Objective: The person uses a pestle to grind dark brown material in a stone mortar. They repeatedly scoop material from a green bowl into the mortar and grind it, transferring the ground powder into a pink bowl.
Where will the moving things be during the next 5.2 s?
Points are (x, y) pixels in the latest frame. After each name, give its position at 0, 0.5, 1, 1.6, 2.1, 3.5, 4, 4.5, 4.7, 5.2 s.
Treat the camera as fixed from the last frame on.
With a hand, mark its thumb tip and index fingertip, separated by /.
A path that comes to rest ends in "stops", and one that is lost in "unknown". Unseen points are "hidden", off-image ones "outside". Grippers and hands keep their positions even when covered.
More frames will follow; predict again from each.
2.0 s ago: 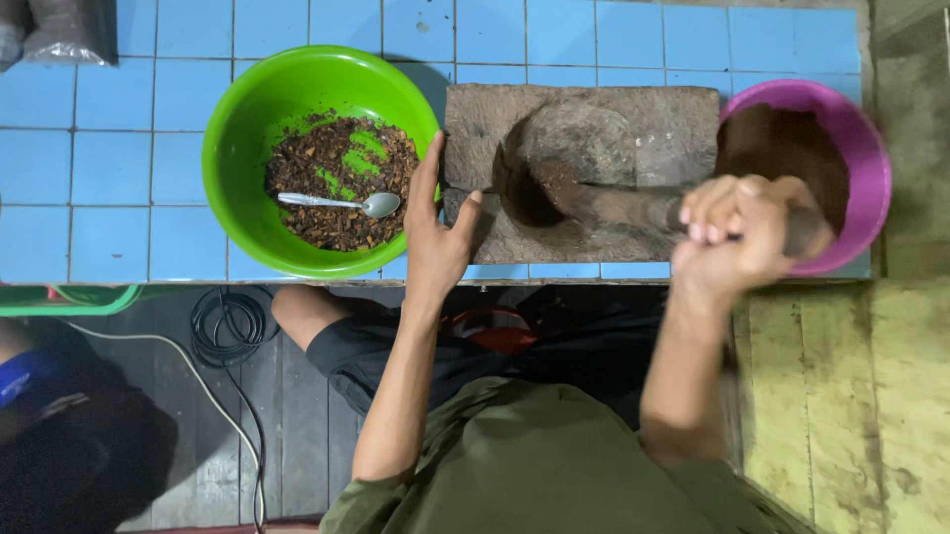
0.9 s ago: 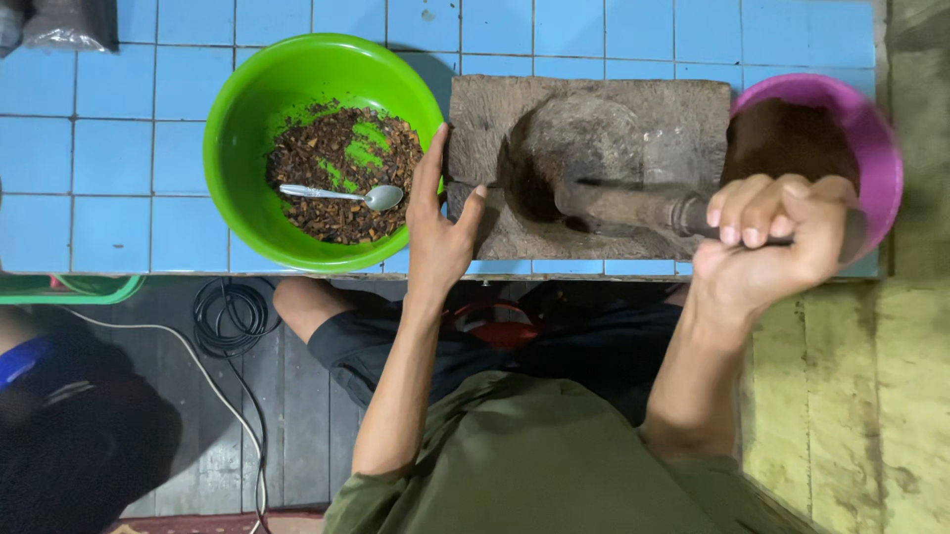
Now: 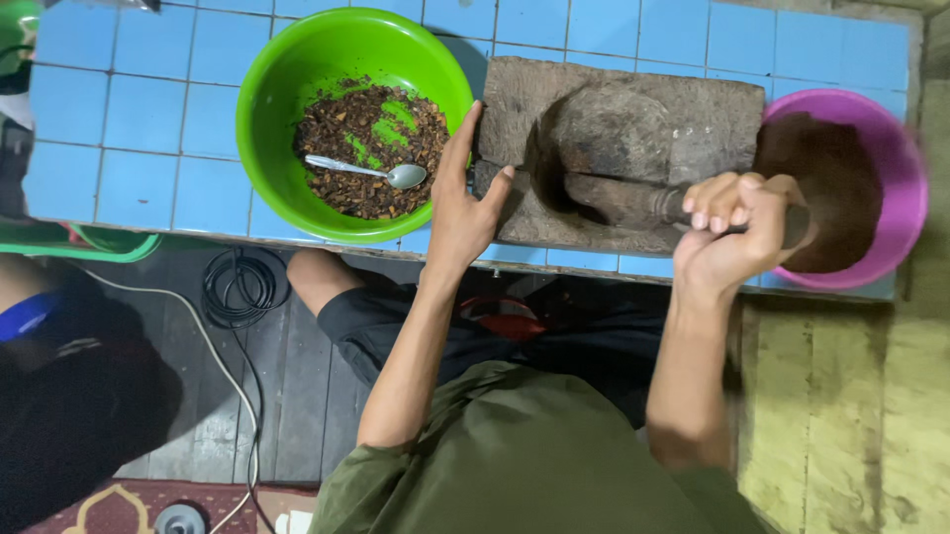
long wooden pestle: (671, 205) (691, 202) (716, 210) (682, 198) (679, 203) (719, 220) (729, 222) stops
metal spoon: (370, 172) (370, 172) (370, 172) (370, 172) (371, 176) (523, 133) (572, 165) stops
left hand: (503, 171)/(480, 107) (505, 173)/(482, 107) (505, 170)/(479, 105) (418, 151)/(418, 122) (332, 158)/(338, 163) (474, 133)/(469, 157) (539, 185)/(538, 189) (544, 177)/(538, 190) (560, 170)/(552, 186) (550, 165)/(539, 170)
right hand: (744, 188)/(745, 226) (759, 194)/(759, 230) (817, 196)/(811, 238) (777, 185)/(777, 217) (772, 192)/(772, 224) (881, 251)/(844, 280) stops

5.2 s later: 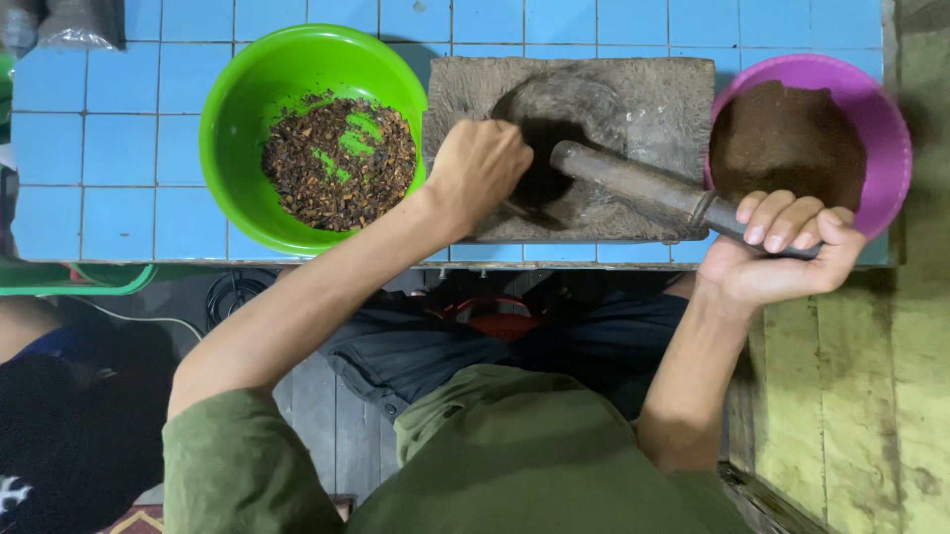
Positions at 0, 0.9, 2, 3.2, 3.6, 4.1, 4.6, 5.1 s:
metal spoon: (524, 160) (515, 156) (513, 134) (512, 169) (521, 176) (526, 130) stops
left hand: (506, 163)/(497, 170) (490, 141)/(486, 164) (494, 128)/(482, 153) (497, 162)/(483, 179) (507, 167)/(498, 178) (508, 130)/(493, 138) (504, 159)/(501, 165) (503, 121)/(488, 159)
right hand: (828, 219)/(799, 254) (831, 211)/(802, 247) (832, 227)/(795, 256) (862, 239)/(824, 269) (859, 232)/(820, 260) (862, 230)/(820, 262) (859, 228)/(818, 262) (830, 235)/(796, 268)

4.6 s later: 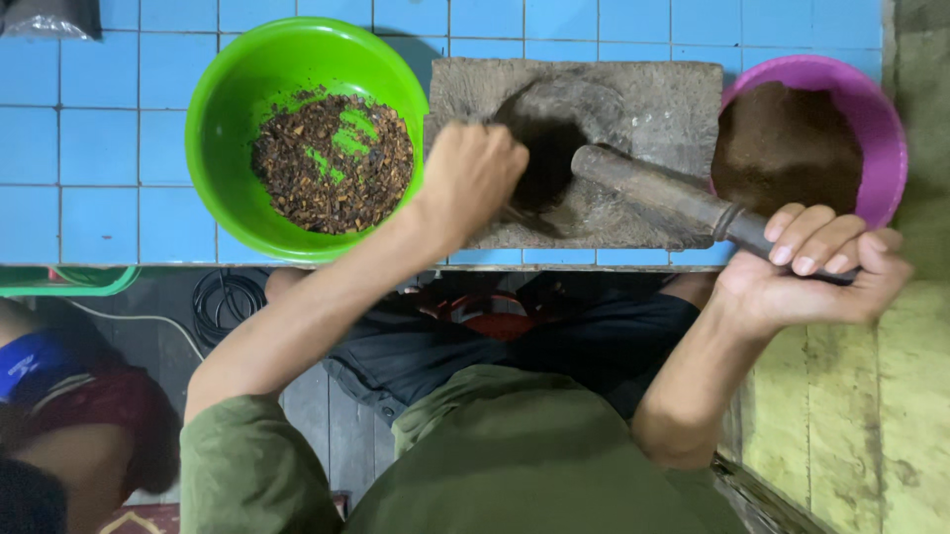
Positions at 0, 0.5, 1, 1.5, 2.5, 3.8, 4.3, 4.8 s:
long wooden pestle: (712, 215) (698, 218) (764, 250) (758, 252) (748, 246) (749, 244) (721, 238) (717, 238)
metal spoon: (532, 136) (531, 137) (533, 142) (525, 158) hidden (498, 155) (330, 178) (324, 201)
left hand: (508, 164)/(504, 169) (508, 124)/(492, 164) (504, 134)/(501, 159) (500, 147)/(495, 171) (505, 167)/(495, 190) (478, 151)/(459, 175) (308, 194)/(311, 206) (315, 209)/(308, 215)
right hand: (874, 245)/(832, 278) (846, 252)/(810, 284) (947, 313)/(895, 336) (930, 302)/(888, 331) (926, 295)/(879, 322) (915, 286)/(878, 322) (886, 269)/(849, 310) (885, 272)/(844, 306)

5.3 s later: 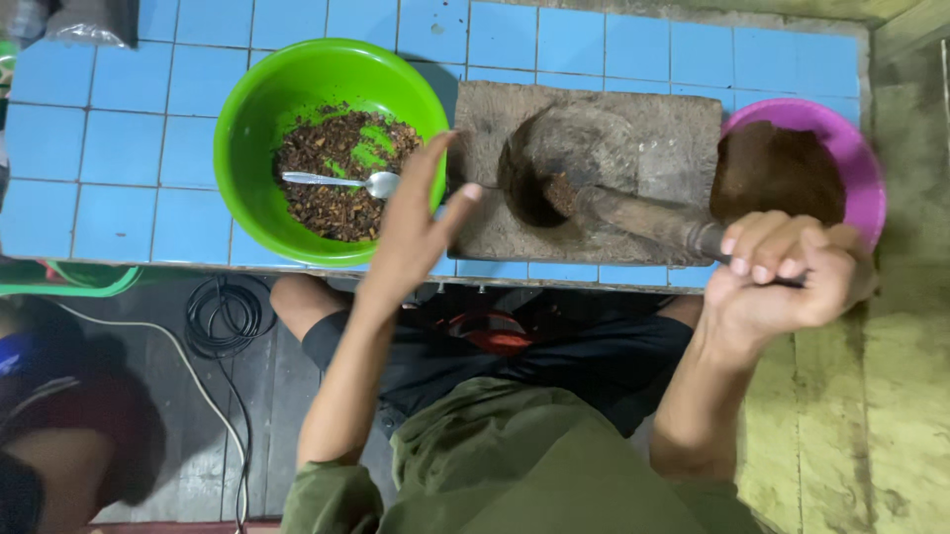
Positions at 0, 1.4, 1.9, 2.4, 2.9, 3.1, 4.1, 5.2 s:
long wooden pestle: (698, 236) (655, 246) (627, 241) (611, 213) (620, 225) (630, 239) (620, 231) (649, 215)
right hand: (810, 240)/(788, 275) (698, 259)/(711, 304) (644, 253)/(657, 286) (629, 208)/(638, 245) (649, 223)/(657, 262) (659, 240)/(668, 278) (653, 243)/(657, 274) (701, 213)/(707, 243)

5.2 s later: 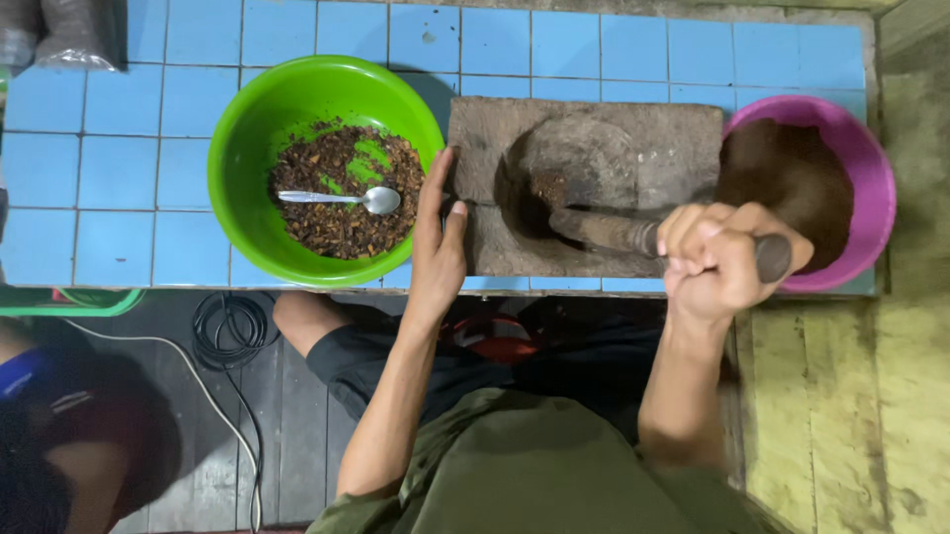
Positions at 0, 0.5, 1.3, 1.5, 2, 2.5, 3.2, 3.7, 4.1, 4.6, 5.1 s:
long wooden pestle: (649, 239) (642, 253) (619, 269) (611, 249) (621, 238) (657, 259) (640, 229) (649, 267) (627, 268) (619, 249) (604, 237)
right hand: (703, 237)/(709, 267) (696, 264)/(701, 294) (640, 292)/(644, 310) (623, 255)/(629, 292) (645, 231)/(643, 269) (685, 259)/(693, 295) (691, 221)/(693, 254) (689, 280)/(695, 314) (647, 282)/(656, 315) (624, 248)/(635, 285) (594, 223)/(602, 269)

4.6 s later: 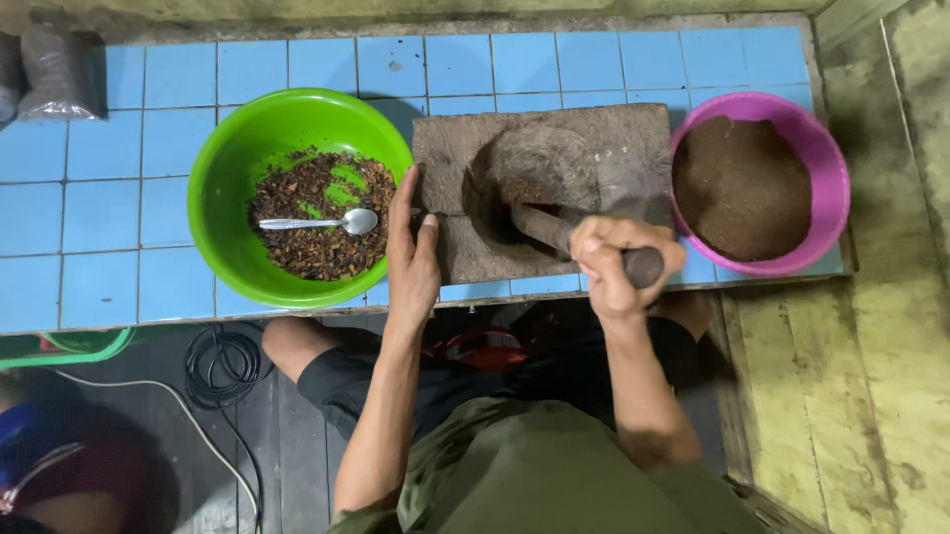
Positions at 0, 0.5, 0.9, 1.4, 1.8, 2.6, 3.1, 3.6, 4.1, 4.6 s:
long wooden pestle: (576, 240) (561, 230) (619, 259) (616, 251) (599, 228) (606, 247) (589, 245) (600, 229) (640, 245) (618, 251)
right hand: (580, 239)/(594, 273) (551, 218)/(563, 261) (640, 251)/(656, 295) (647, 248)/(654, 284) (630, 218)/(640, 254) (638, 246)/(650, 279) (612, 252)/(622, 282) (635, 220)/(642, 251) (697, 255)/(697, 286) (680, 253)/(682, 282)

